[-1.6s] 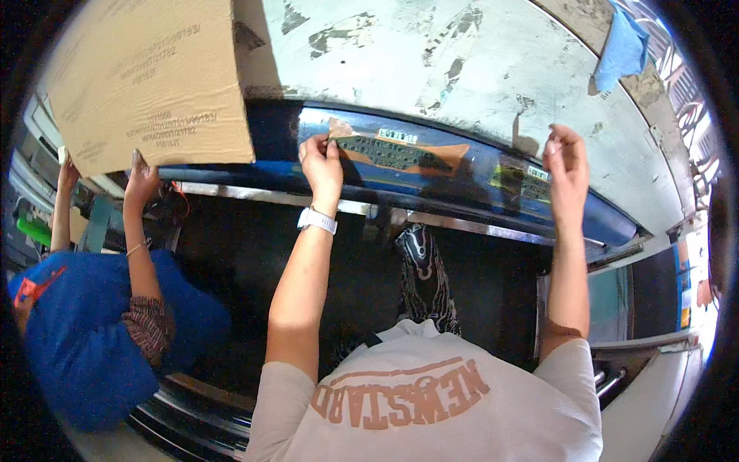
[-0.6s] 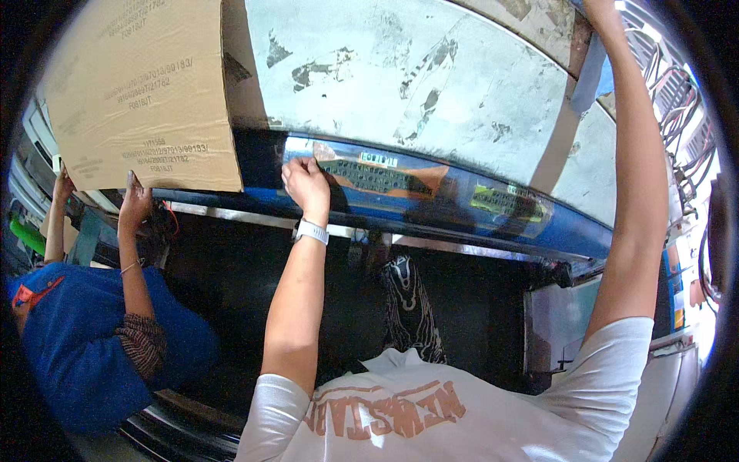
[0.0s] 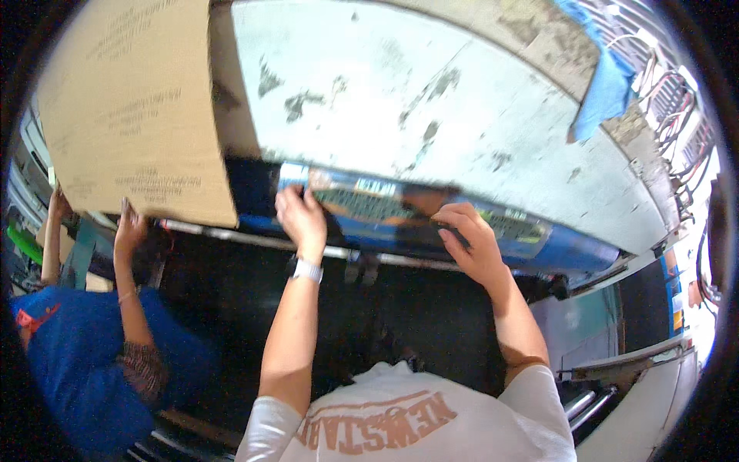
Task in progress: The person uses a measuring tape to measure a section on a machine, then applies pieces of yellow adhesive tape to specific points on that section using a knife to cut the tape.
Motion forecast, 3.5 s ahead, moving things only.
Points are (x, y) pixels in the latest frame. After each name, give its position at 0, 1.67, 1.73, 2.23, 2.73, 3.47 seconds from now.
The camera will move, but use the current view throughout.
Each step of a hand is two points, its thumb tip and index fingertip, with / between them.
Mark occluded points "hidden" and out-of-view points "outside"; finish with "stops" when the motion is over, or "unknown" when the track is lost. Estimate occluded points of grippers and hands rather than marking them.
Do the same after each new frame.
teal tape measure: hidden (662, 169) (593, 250) (372, 330) (413, 304) (416, 261)
left hand: (307, 191)/(300, 191) (343, 273)/(344, 264) (367, 279)/(370, 268) (374, 321)/(371, 314) (479, 115)/(476, 104) (523, 46)/(517, 33)
right hand: (442, 234)/(439, 216) (651, 222)/(641, 181) (600, 252)/(597, 208) (360, 342)/(369, 317) (405, 270)/(392, 277) (403, 229)/(392, 233)

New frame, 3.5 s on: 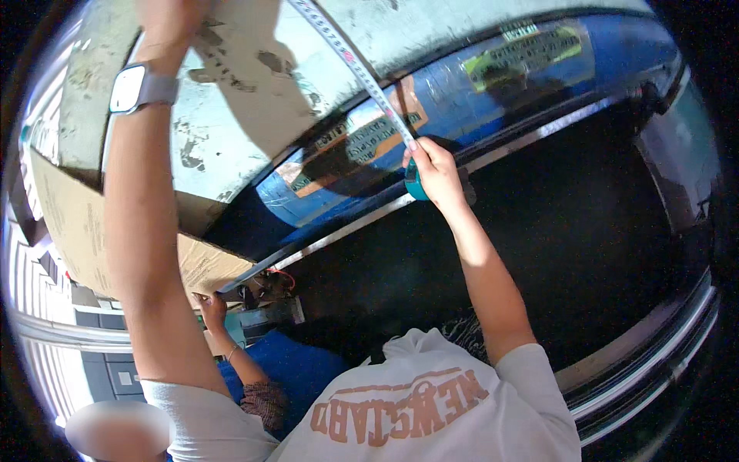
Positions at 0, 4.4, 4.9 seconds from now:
right hand: (413, 144)/(409, 155) (416, 127)/(419, 142) (416, 129)/(417, 142)

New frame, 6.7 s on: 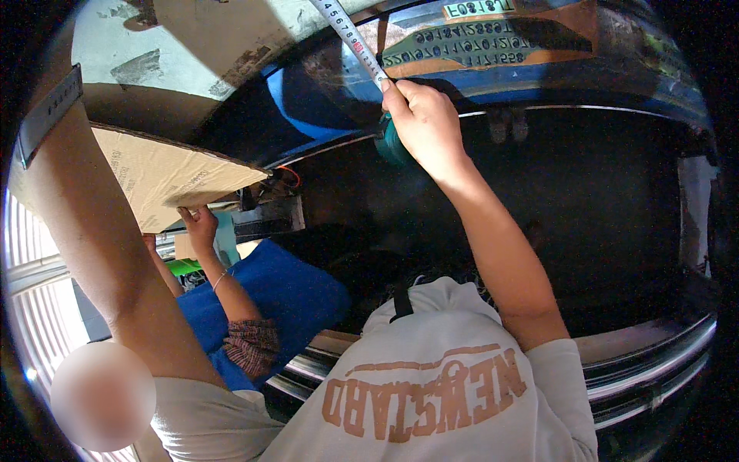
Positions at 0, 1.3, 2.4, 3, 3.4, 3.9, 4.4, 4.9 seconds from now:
teal tape measure: (393, 141) (607, 170) (629, 201) (595, 135) (578, 118) (578, 112) stops
long green printing plate with raised numbers: (485, 44) (485, 44) (485, 44) (484, 48) (469, 49) (466, 52) (475, 47) (486, 43)
left hand: (194, 210)/(192, 202) (366, 77)/(353, 64) (347, 53)/(340, 58) (353, 47)/(335, 57) (360, 64)/(332, 55) (372, 67)/(357, 68) (368, 80)/(364, 80) (383, 89)/(372, 85)
right hand: (383, 86)/(394, 103) (641, 138)/(619, 135) (643, 170)/(626, 172) (608, 93)/(581, 78) (585, 77)/(561, 59) (591, 73)/(562, 60) (586, 68)/(561, 57) (589, 73)/(564, 66)

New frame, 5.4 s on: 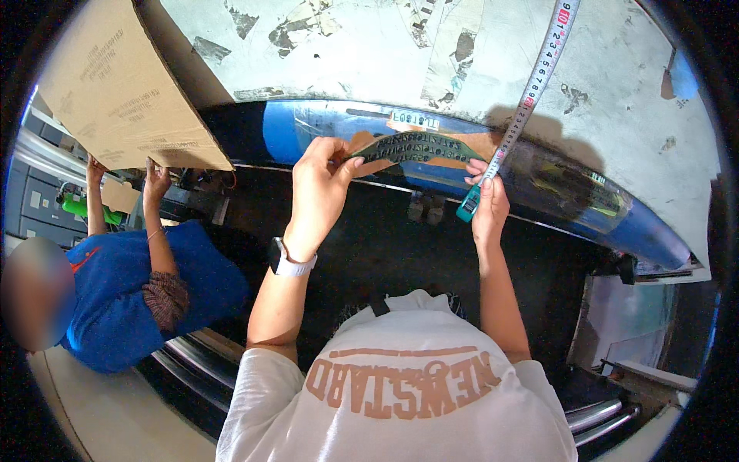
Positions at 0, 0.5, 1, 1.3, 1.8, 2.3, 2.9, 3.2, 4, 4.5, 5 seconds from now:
teal tape measure: (469, 203) (468, 205) (408, 234) (359, 241) (387, 247) (365, 240) (340, 215) (332, 204) (334, 190) stops
left hand: (357, 160)/(344, 150) (341, 141)/(331, 137) (355, 134)/(340, 125) (349, 136)/(337, 129) (345, 142)/(323, 137) (350, 135)/(338, 130) (351, 134)/(345, 126) (347, 133)/(342, 116) (337, 128)/(338, 118) stops
right hand: (488, 178)/(473, 167) (489, 179)/(475, 167) (426, 212)/(413, 208) (364, 217)/(356, 218) (398, 224)/(386, 225) (374, 213)/(362, 216) (350, 188)/(340, 194) (342, 176)/(332, 181) (345, 151)/(338, 161) stops

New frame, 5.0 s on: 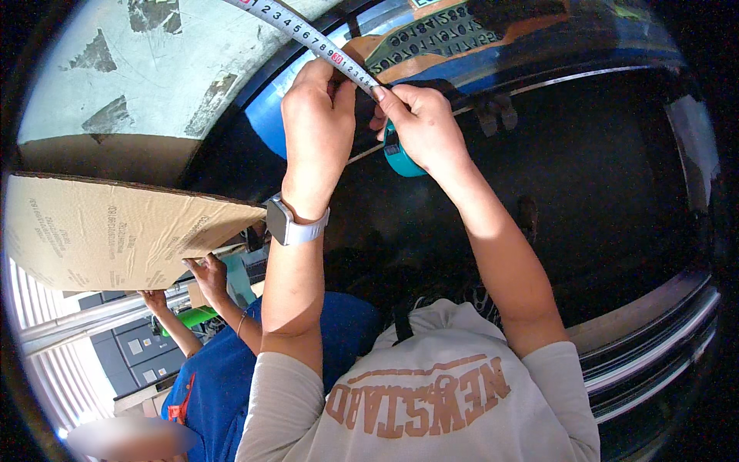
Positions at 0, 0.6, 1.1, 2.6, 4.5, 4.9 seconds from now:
teal tape measure: (401, 152) (401, 151) (582, 92) (492, 186) (413, 160) (413, 161)
long green printing plate with raised numbers: (439, 35) (450, 34) (465, 34) (459, 36) (448, 41) (448, 45)
left hand: (347, 81)/(346, 65) (341, 85)/(336, 72) (377, 93)/(354, 97) (367, 87)/(345, 82) (354, 88)/(343, 71) (358, 87)/(345, 67)
right hand: (376, 93)/(380, 116) (378, 104)/(383, 125) (587, 41)/(566, 19) (495, 157)/(474, 164) (392, 94)/(394, 119) (393, 91)/(398, 122)

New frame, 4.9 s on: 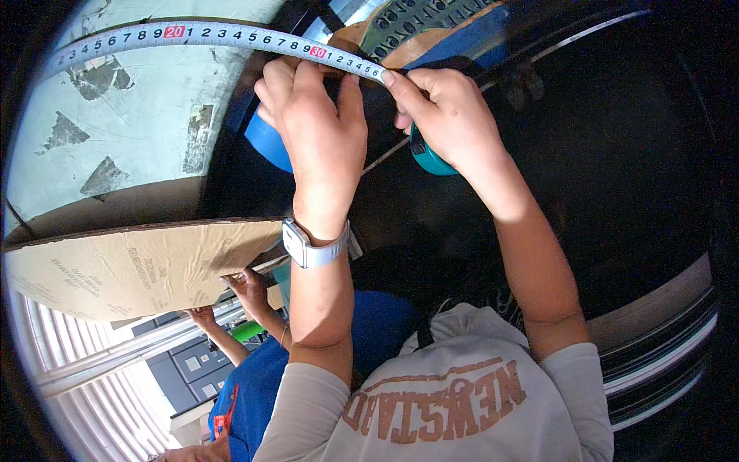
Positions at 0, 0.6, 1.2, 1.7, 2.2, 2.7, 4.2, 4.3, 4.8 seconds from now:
teal tape measure: (428, 150) (431, 152) (429, 151) (421, 153) (541, 177) (517, 122) (610, 54) (602, 49) (627, 87)
long green printing plate with raised numbers: (433, 14) (435, 14) (426, 14) (423, 6) outside outside stops
left hand: (349, 82)/(329, 65) (353, 79)/(333, 67) (349, 79)/(330, 67) (342, 81)/(321, 64) (353, 75)/(335, 72) (342, 91)/(315, 99) (399, 77)/(406, 78) (404, 67)/(414, 68) (406, 59)/(412, 64)
right hand: (387, 77)/(404, 110) (387, 74)/(407, 111) (386, 74)/(404, 109) (380, 80)/(397, 108) (512, 133)/(508, 153) (432, 80)/(406, 83) (539, 6)/outside (534, 4)/outside (572, 43)/(539, 39)

